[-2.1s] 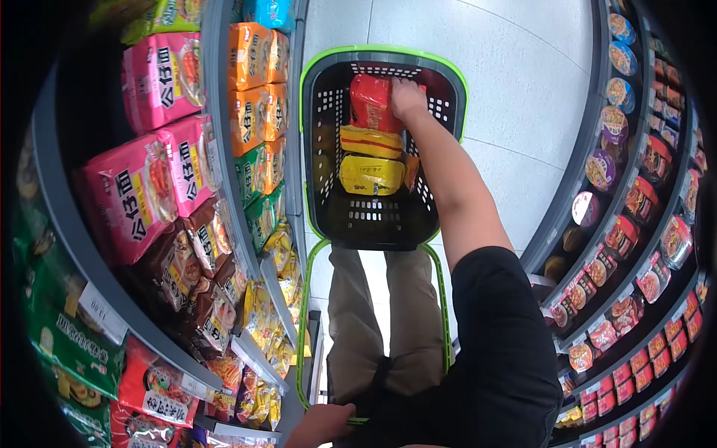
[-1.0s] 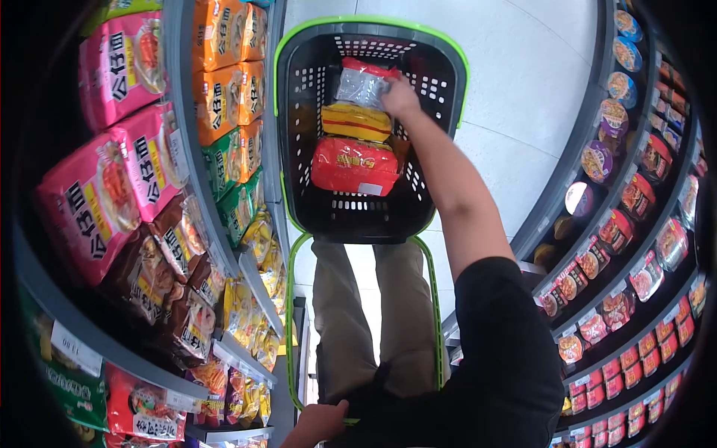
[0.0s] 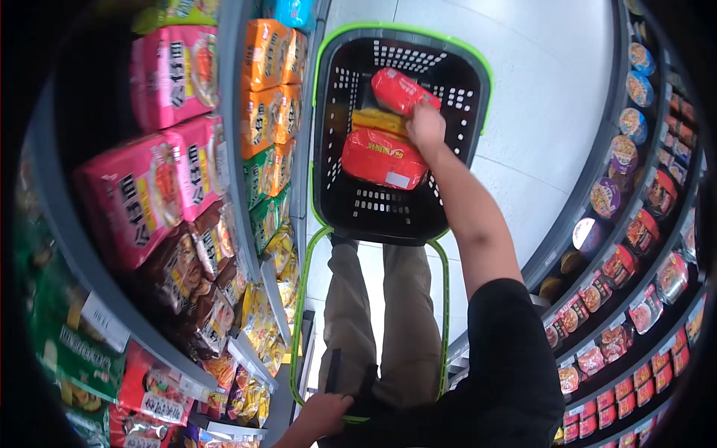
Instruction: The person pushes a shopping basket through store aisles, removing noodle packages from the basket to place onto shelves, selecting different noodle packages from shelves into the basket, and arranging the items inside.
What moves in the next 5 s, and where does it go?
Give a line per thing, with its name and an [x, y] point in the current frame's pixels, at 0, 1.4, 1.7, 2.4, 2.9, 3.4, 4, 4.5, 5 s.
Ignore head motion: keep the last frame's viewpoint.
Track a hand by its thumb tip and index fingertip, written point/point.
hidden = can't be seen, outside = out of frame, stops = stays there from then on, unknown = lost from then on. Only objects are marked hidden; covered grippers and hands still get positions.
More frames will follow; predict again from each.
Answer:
black shopping basket with green handle: [394, 134] hidden hidden hidden hidden hidden hidden hidden outside

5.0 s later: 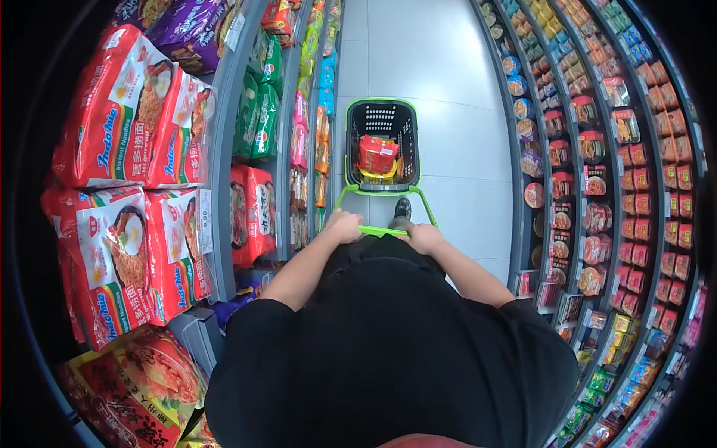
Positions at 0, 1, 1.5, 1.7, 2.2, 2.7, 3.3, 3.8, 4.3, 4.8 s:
black shopping basket with green handle: [382, 146] [422, 57] [398, 10] outside outside outside outside outside outside outside
red braised beef noodle pack: [378, 153] [378, 153] [378, 153] [378, 153] [378, 153] [378, 153] [378, 153] [385, 7] [385, 3] outside
left hand: [363, 235]/[357, 228] [379, 162]/[373, 159] [392, 110]/[385, 110] [393, 78]/[382, 79] [400, 39]/[391, 41] [395, 10]/[391, 14] outside outside outside outside
right hand: [396, 238]/[409, 235] [416, 162]/[422, 161] [426, 108]/[432, 111] [423, 79]/[428, 82] [424, 44]/[430, 46] [421, 13]/[428, 16] outside [395, 6]/[394, 6] [389, 5]/[390, 6] outside

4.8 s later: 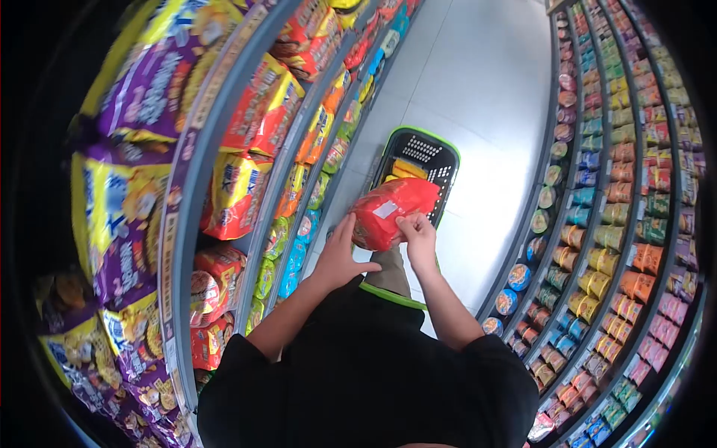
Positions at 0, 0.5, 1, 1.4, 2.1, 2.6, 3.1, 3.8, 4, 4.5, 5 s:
red braised beef noodle pack: [392, 211] [382, 214] [354, 228] [354, 245] [364, 240] [371, 235] [356, 228] [345, 212] [346, 216] [366, 249] [308, 335]
left hand: [378, 267]/[351, 213] [345, 287]/[280, 241] [303, 275]/[303, 227] [307, 268]/[318, 238] [321, 275]/[325, 238] [340, 284]/[315, 231] [313, 294]/[300, 233] [291, 287]/[275, 236] [285, 290]/[273, 239] [427, 334]/[429, 313] [408, 323]/[408, 311]
right hand: [399, 220]/[402, 225] [346, 275]/[345, 277] [375, 288]/[392, 218] [378, 262]/[378, 232] [406, 274]/[402, 231] [422, 255]/[432, 219] [421, 281]/[427, 235] [422, 292]/[414, 244] [424, 269]/[406, 230] [401, 236]/[365, 216] [386, 226]/[355, 220]

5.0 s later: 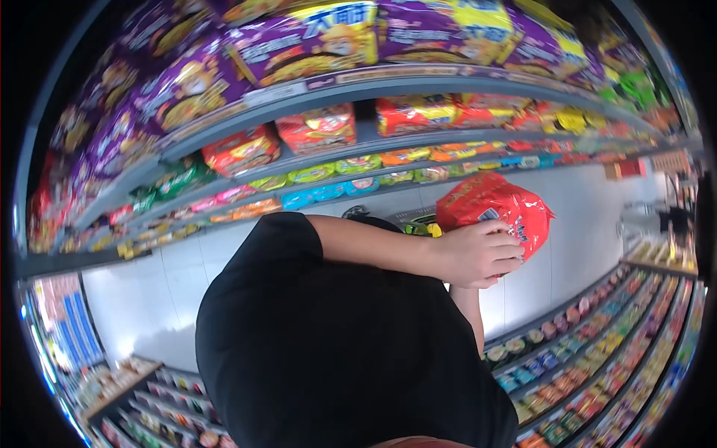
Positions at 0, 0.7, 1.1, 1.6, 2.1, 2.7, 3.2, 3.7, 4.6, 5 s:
red braised beef noodle pack: [495, 213] [395, 183] [361, 187] [328, 190] [276, 206] [255, 215] [287, 211] [329, 207] [394, 218] [428, 228]
left hand: [495, 280]/[520, 265] [357, 197]/[356, 175] [320, 206]/[321, 183] [286, 208]/[286, 186] [264, 232]/[260, 211] [245, 238]/[237, 222] [277, 233]/[269, 211] [313, 231]/[307, 208] [381, 237]/[384, 214] [416, 248]/[421, 226]
right hand: [501, 229]/[486, 209] [457, 193]/[438, 188] [393, 198]/[393, 189] [332, 212]/[351, 190] [289, 224]/[303, 201] [267, 229]/[281, 203] [306, 232]/[327, 204] [348, 233]/[370, 207] [411, 252]/[435, 238] [444, 265]/[460, 251]

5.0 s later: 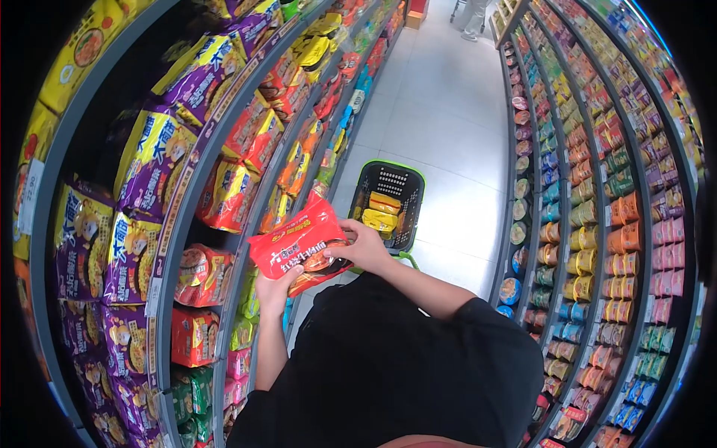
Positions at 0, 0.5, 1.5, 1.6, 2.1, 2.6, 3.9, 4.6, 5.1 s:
black shopping basket with green handle: [387, 207] [387, 207] [387, 207] [387, 207] [387, 207] [386, 185] [384, 217] [388, 194] [331, 230]
red braised beef noodle pack: [300, 246] [318, 234] [383, 197] [381, 198] [368, 226] [404, 205] [381, 229] stops
yellow noodle pack with black stripe: [379, 221] [379, 221] [379, 221] [379, 221] [379, 221] [379, 221] [379, 215] [377, 202] [369, 160]
left hand: [300, 269]/[288, 254] [316, 254]/[305, 239] [377, 214]/[363, 197] [373, 212]/[361, 194] [359, 237]/[354, 218] [356, 278]/[339, 279] [344, 278]/[344, 278] [359, 267]/[357, 262] [377, 212]/[340, 162]
right hand: [327, 253]/[334, 228] [346, 243]/[353, 220] [408, 212]/[415, 195] [405, 210]/[413, 194] [376, 239]/[386, 227] [412, 213]/[417, 216] [389, 214]/[390, 216] [382, 204]/[383, 202] [378, 158]/[380, 163]

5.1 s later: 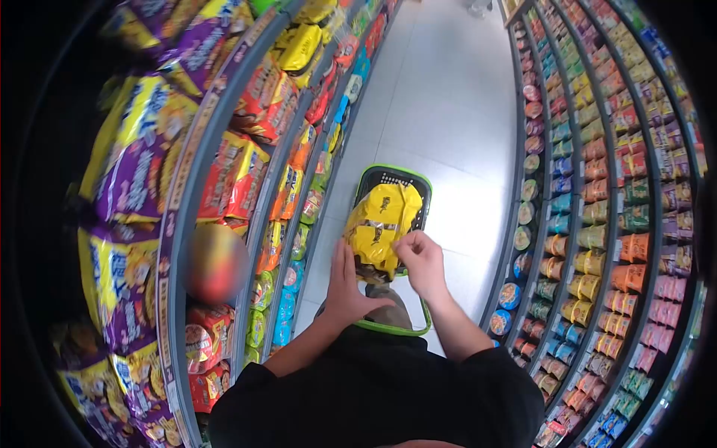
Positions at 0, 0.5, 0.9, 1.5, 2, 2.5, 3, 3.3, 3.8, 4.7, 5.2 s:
black shopping basket with green handle: [394, 202] [394, 202] [394, 202] [394, 202] [394, 202] [384, 236] [402, 172] [411, 132] [407, 96] [414, 79] [414, 77]
yellow noodle pack with black stripe: [382, 227] [336, 277] [323, 294] [382, 333] [361, 305] [316, 270] [343, 146] [338, 69] [313, 21] [304, 29] [307, 26]
left hand: [392, 302]/[348, 246] [300, 314]/[284, 266] [269, 311]/[286, 285] [413, 419]/[432, 408] [326, 339]/[319, 294] [284, 290]/[296, 273] [331, 163]/[321, 149] [338, 85]/[314, 78] [309, 27]/[290, 32] [299, 34]/[269, 45] [298, 27]/[281, 46]
right hand: [397, 243]/[399, 249] [407, 305]/[436, 251] [355, 343]/[369, 300] [387, 332]/[349, 304] [408, 347]/[412, 306] [398, 333]/[400, 323] [419, 271]/[416, 267] [438, 230]/[434, 230] [458, 172]/[458, 174] [460, 136]/[462, 138] [454, 134]/[455, 136]

